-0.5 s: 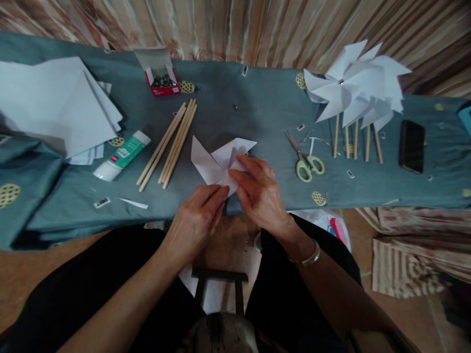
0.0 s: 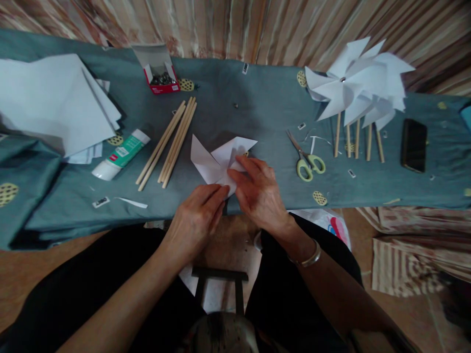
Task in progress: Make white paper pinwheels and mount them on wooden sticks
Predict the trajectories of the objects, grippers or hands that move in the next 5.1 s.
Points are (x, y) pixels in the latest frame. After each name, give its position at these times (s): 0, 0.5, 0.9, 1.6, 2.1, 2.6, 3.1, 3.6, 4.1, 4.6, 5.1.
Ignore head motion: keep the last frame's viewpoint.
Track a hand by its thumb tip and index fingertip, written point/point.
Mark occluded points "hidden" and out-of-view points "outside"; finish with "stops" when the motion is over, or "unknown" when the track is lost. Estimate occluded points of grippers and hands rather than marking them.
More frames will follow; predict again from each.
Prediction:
left hand: (224, 203)/(231, 190) (224, 204)/(232, 191) (224, 204)/(231, 191) (225, 203)/(231, 191) (211, 183)/(219, 173) (215, 172)/(226, 174) (218, 175)/(223, 178) (221, 178)/(228, 180) (225, 179)/(226, 180) stops
right hand: (238, 183)/(227, 174) (235, 184)/(227, 174) (236, 184)/(227, 174) (236, 184)/(226, 173) (229, 183)/(217, 174) (230, 181)/(222, 174) (242, 182)/(223, 173) (243, 182)/(224, 172) (246, 185)/(228, 170) (245, 183)/(228, 172) (235, 179)/(224, 173)

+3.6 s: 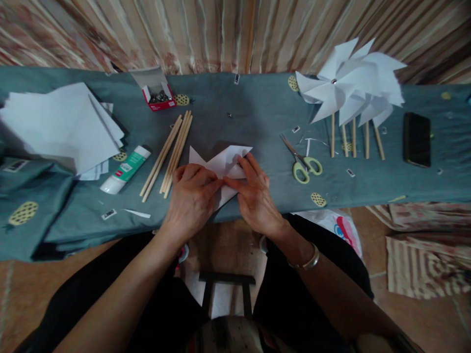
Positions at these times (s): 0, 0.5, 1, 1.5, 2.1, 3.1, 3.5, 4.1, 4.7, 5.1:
left hand: (219, 186)/(226, 187) (222, 186)/(224, 187) (223, 186)/(225, 188) (222, 185)/(224, 189) (223, 185)/(225, 191) (187, 180)/(184, 165) (206, 184)/(205, 169) (215, 182)/(220, 171) (230, 190)/(223, 178) (228, 198)/(227, 175)
right hand: (240, 188)/(221, 180) (244, 191)/(225, 178) (242, 189)/(225, 179) (232, 187)/(222, 180) (237, 191)/(222, 180) (234, 190)/(222, 181) (236, 190)/(222, 180) (240, 192)/(224, 182) (219, 225)/(224, 183) (224, 224)/(230, 178)

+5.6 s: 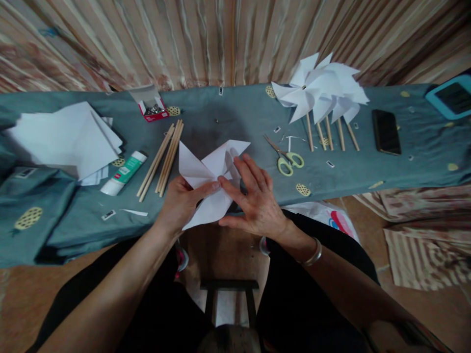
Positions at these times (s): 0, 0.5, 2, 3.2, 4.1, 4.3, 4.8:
white paper pinwheel: (216, 179) (217, 178) (213, 171) (207, 168) (9, 114) outside (4, 119)
left hand: (223, 184)/(217, 174) (221, 179)/(218, 173) (214, 174)/(210, 167) (211, 171)/(208, 165) (30, 112)/(5, 99) (14, 114)/outside (13, 116)/outside
right hand: (217, 224)/(217, 180) (217, 228)/(217, 178) (221, 175)/(227, 150) (208, 173)/(218, 155) (164, 114)/(158, 116) (151, 108)/(149, 110) (150, 108)/(151, 109)

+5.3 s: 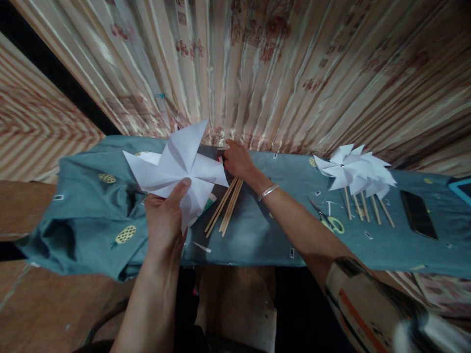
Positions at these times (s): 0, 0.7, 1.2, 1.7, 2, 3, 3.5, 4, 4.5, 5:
white paper pinwheel: (185, 176) (194, 179) (232, 187) (257, 200) (263, 201) (269, 207) (282, 215) (284, 219) stops
metal thumbtack: hidden (233, 161) (272, 205) (290, 220) (294, 214) (288, 228) (293, 230) (288, 223) stops
left hand: (194, 177)/(184, 170) (201, 178)/(192, 173) (238, 189)/(230, 187) (261, 201)/(253, 200) (268, 201)/(261, 200) (276, 209)/(265, 204) (288, 218)/(279, 208) (292, 222)/(282, 213) (295, 225)/(283, 214) (296, 225)/(283, 214)
right hand: (226, 158)/(224, 159) (235, 161)/(231, 163) (273, 204)/(271, 206) (293, 222)/(287, 224) (299, 218)/(291, 216) (291, 228)/(288, 231) (297, 234)/(296, 236) (293, 229)/(290, 230) stops

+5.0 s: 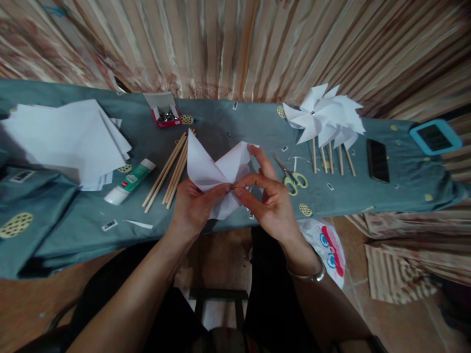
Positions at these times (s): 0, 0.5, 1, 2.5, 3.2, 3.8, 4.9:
white paper pinwheel: (227, 181) (227, 183) (230, 181) (235, 188) stops
left hand: (238, 186)/(228, 175) (239, 187)/(228, 179) (238, 187)/(231, 174) (237, 193)/(231, 184) (234, 194)/(229, 186) (236, 192)/(229, 184) (238, 193)/(227, 188)

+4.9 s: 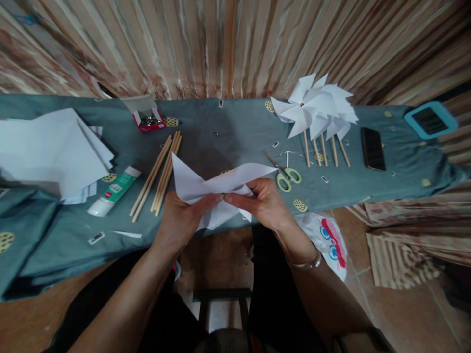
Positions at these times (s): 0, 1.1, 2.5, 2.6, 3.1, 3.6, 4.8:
white paper pinwheel: (222, 193) (221, 193) (219, 194) (220, 193) (230, 182) (232, 182) (228, 188)
wooden stick: (169, 176) (169, 176) (169, 176) (169, 176) (169, 176) (169, 176) (173, 166)
left hand: (224, 196)/(215, 191) (225, 197)/(217, 186) (226, 200)/(220, 192) (226, 198)/(221, 190) (175, 156)/(191, 163) (163, 167)/(169, 165) (174, 173)/(182, 170)
right hand: (221, 201)/(223, 195) (223, 198)/(222, 191) (224, 198)/(223, 194) (223, 197)/(223, 194) (235, 183)/(236, 181) (237, 185)/(236, 180) (235, 191)/(233, 187)

